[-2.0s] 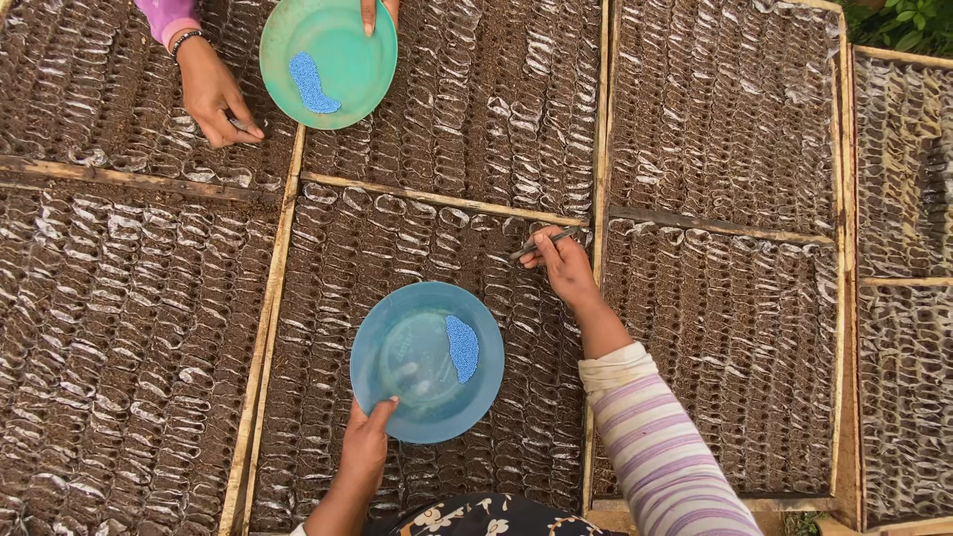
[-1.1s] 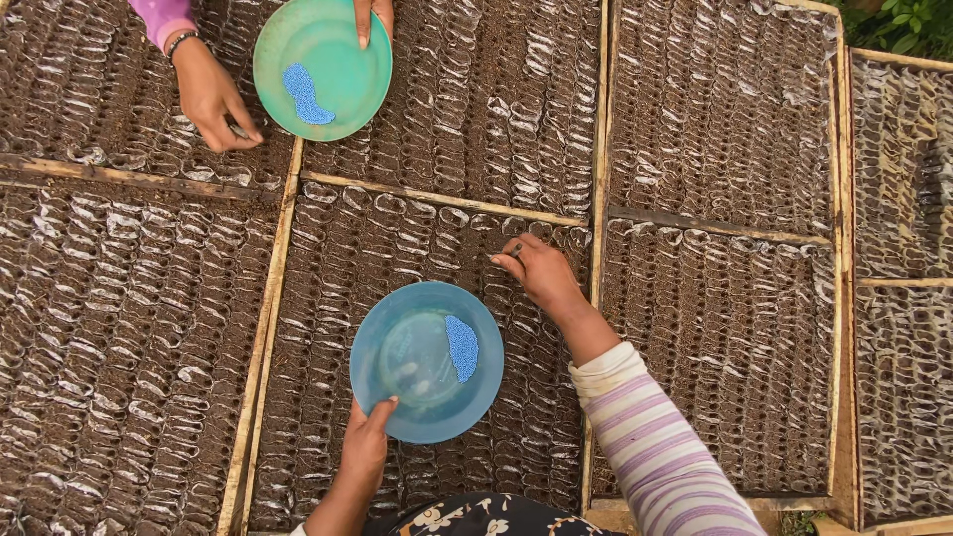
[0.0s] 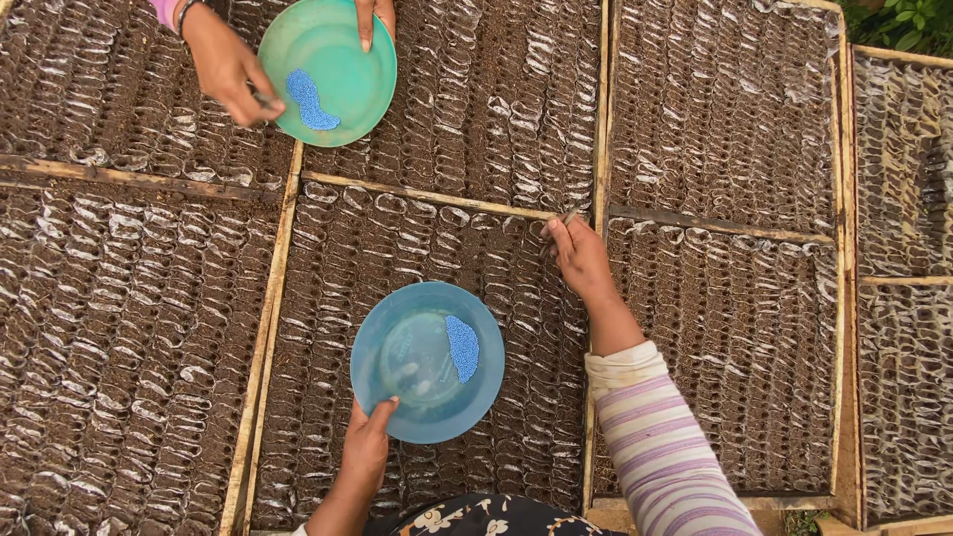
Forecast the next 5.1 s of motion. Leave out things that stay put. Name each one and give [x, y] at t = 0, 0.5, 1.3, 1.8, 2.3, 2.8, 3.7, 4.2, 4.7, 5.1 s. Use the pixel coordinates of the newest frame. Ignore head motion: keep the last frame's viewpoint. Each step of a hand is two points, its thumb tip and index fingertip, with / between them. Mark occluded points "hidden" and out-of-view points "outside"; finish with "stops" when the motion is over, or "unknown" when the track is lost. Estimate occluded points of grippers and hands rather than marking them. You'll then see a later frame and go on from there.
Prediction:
metal tweezers: [560, 229] [543, 238] [543, 242] [538, 249] [530, 258] [526, 254] [468, 368] [471, 375] [532, 313] [527, 270]
right hand: [551, 225]/[542, 236] [535, 236]/[531, 238] [530, 244]/[528, 243] [531, 249]/[525, 252] [514, 264]/[513, 264] [509, 260]/[513, 255] [481, 362]/[473, 351] [478, 375]/[478, 367] [517, 319]/[518, 316] [511, 277]/[514, 277]

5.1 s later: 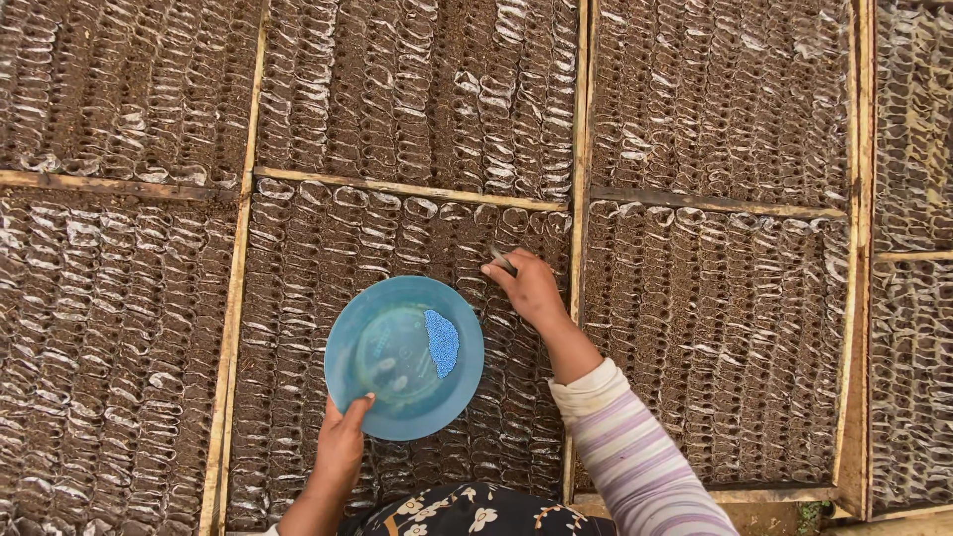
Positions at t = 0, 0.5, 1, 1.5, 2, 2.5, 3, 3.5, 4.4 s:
blue plastic bowl of seeds: [404, 357] [394, 362] [394, 369] [404, 386] [406, 387] [386, 396] stops
metal tweezers: [502, 261] [503, 260] [495, 294] [438, 395] [470, 371] [527, 300] [516, 291] [509, 301] [507, 325]
left hand: [369, 398]/[351, 371] [359, 406]/[341, 378] [359, 413]/[342, 385] [366, 428]/[356, 398] [365, 430]/[358, 399] [348, 442]/[337, 407] [342, 447]/[333, 413] stops
right hand: [483, 269]/[490, 268] [485, 271]/[488, 269] [474, 303]/[474, 297] [454, 387]/[446, 379] [449, 376]/[449, 383] [502, 307]/[504, 308] [489, 295]/[489, 290] [485, 308]/[488, 309] [491, 337]/[492, 337]

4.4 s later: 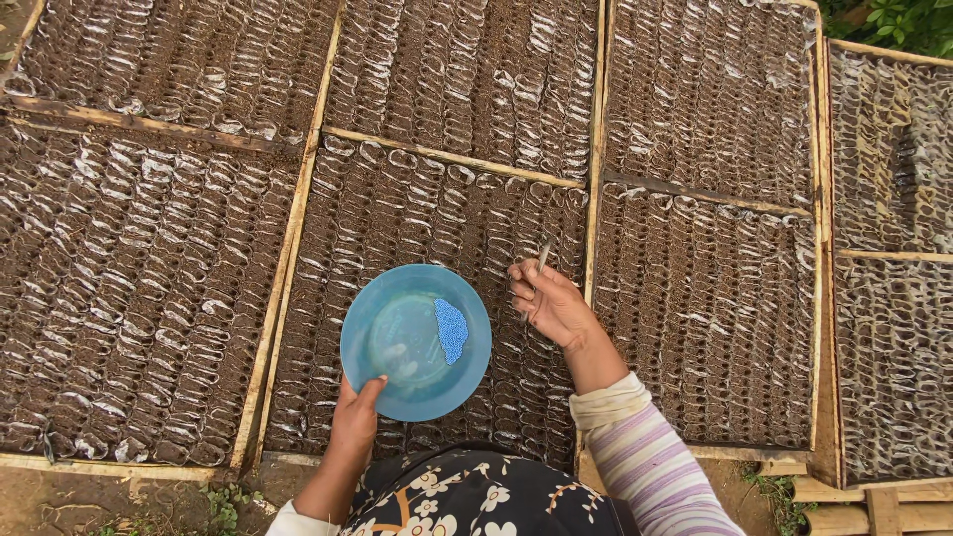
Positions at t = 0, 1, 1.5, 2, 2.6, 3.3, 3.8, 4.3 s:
blue plastic bowl of seeds: [415, 342] [431, 350] [419, 356] [409, 356] [407, 354] [418, 356] [425, 356] [414, 363]
metal tweezers: [541, 262] [482, 321] [466, 353] [519, 269] [513, 265] [507, 295] [458, 351] [472, 344]
left hand: [381, 379]/[365, 354] [398, 385]/[391, 366] [386, 391]/[377, 369] [379, 391]/[368, 369] [375, 394]/[362, 370] [386, 393]/[377, 372] [391, 392]/[385, 372] [379, 399]/[367, 370]
right hand: [526, 273]/[527, 272] [469, 334]/[469, 335] [457, 362]/[459, 354] [507, 279]/[515, 282] [507, 276]/[515, 281] [488, 308]/[489, 314] [468, 346]/[466, 343] [460, 348]/[463, 340]

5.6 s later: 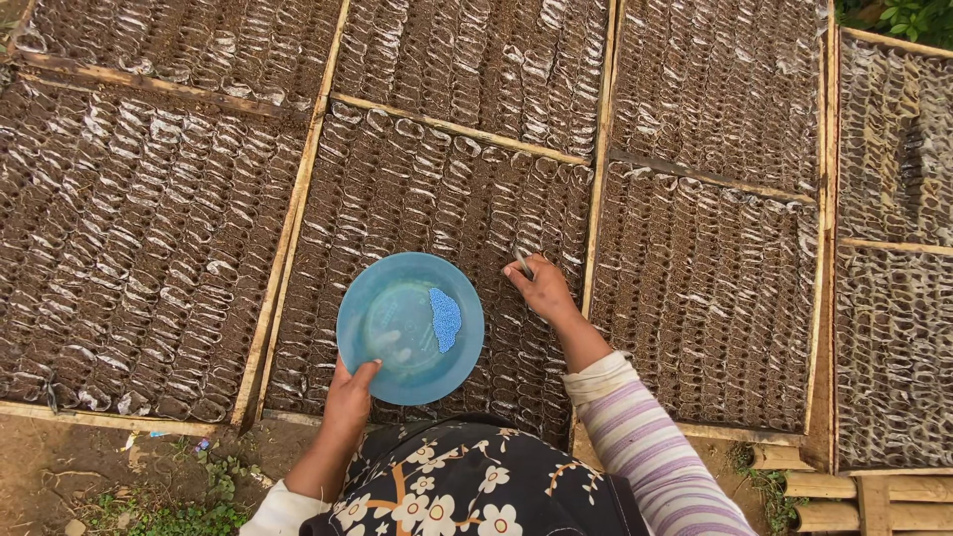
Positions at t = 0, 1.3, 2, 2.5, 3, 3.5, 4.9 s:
metal tweezers: [524, 265] [535, 273] [516, 271] [532, 261] [555, 264] [502, 304] [510, 291]
left hand: [374, 363]/[363, 336] [376, 368]/[360, 345] stops
right hand: [507, 271]/[506, 271] [510, 281]/[511, 280] [502, 287]/[506, 286] [518, 257]/[514, 270] [545, 255]/[534, 277] [516, 305]/[498, 281] [521, 298]/[504, 277]

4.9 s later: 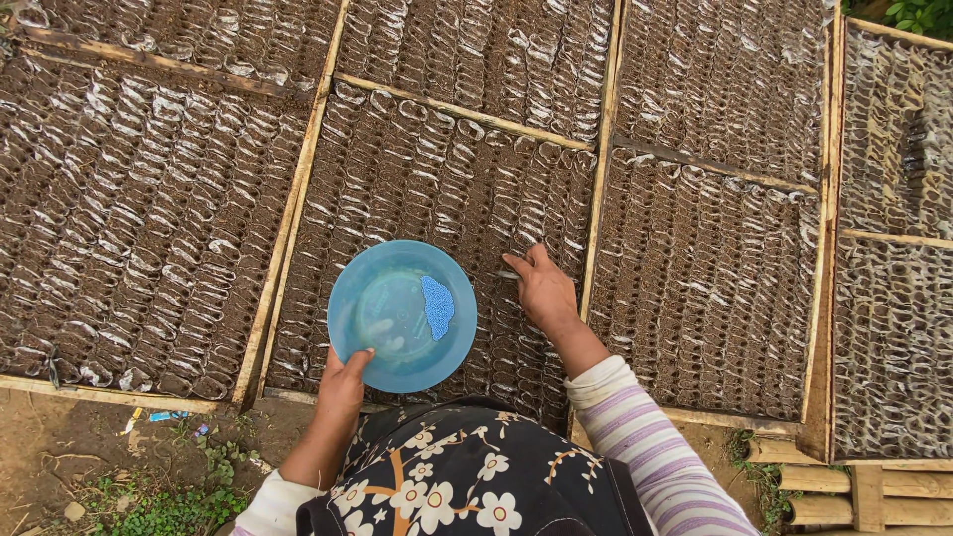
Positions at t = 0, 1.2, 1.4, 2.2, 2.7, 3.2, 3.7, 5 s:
blue plastic bowl of seeds: [402, 316] [400, 315] [400, 314] [399, 314] [399, 316] [399, 316] [384, 320] [383, 332]
metal tweezers: [511, 275] [527, 253] [525, 255] [530, 242] [555, 231] [565, 241] [534, 270] [544, 269]
left hand: [371, 353]/[356, 330] [366, 350]/[353, 327] [366, 350]/[352, 326] [365, 350]/[351, 325] [365, 353]/[352, 328] [366, 354]/[354, 329] [359, 358]/[340, 336] [354, 372]/[337, 347]
right hand: [522, 282]/[505, 262] [524, 260]/[519, 252] [526, 262]/[517, 254] [526, 251]/[529, 249] [539, 242]/[530, 242] [542, 251]/[531, 246] [520, 279]/[518, 279] [523, 262]/[529, 283]

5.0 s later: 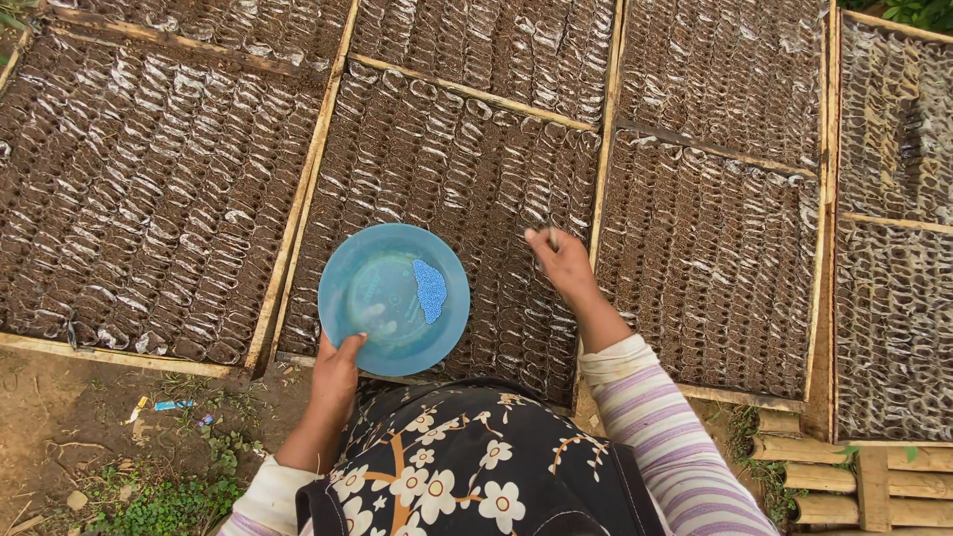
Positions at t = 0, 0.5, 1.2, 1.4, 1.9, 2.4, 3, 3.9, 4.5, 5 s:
blue plastic bowl of seeds: [393, 299] [392, 299] [386, 301] [385, 302] [386, 302] [386, 303] [389, 303] [392, 303] [392, 302] [421, 305]
metal tweezers: [551, 240] [575, 255] [538, 259] [535, 260] [532, 256] [535, 251] [547, 245] [525, 261] [550, 243] [456, 301]
left hand: [366, 336]/[348, 313] [365, 337]/[346, 314] [362, 340]/[343, 319] [362, 340]/[342, 320] [360, 343]/[341, 322] [360, 342]/[341, 322] [364, 342]/[346, 321] [365, 341]/[345, 320] [366, 343]/[347, 319] [388, 343]/[375, 318]
right hand: [530, 233]/[536, 254] [596, 220]/[572, 243] [523, 264]/[525, 256] [521, 267]/[522, 259] [520, 263]/[522, 257] [523, 254]/[524, 252] [539, 241]/[541, 243] [510, 268]/[511, 259] [546, 239]/[531, 250] [466, 302]/[460, 290]

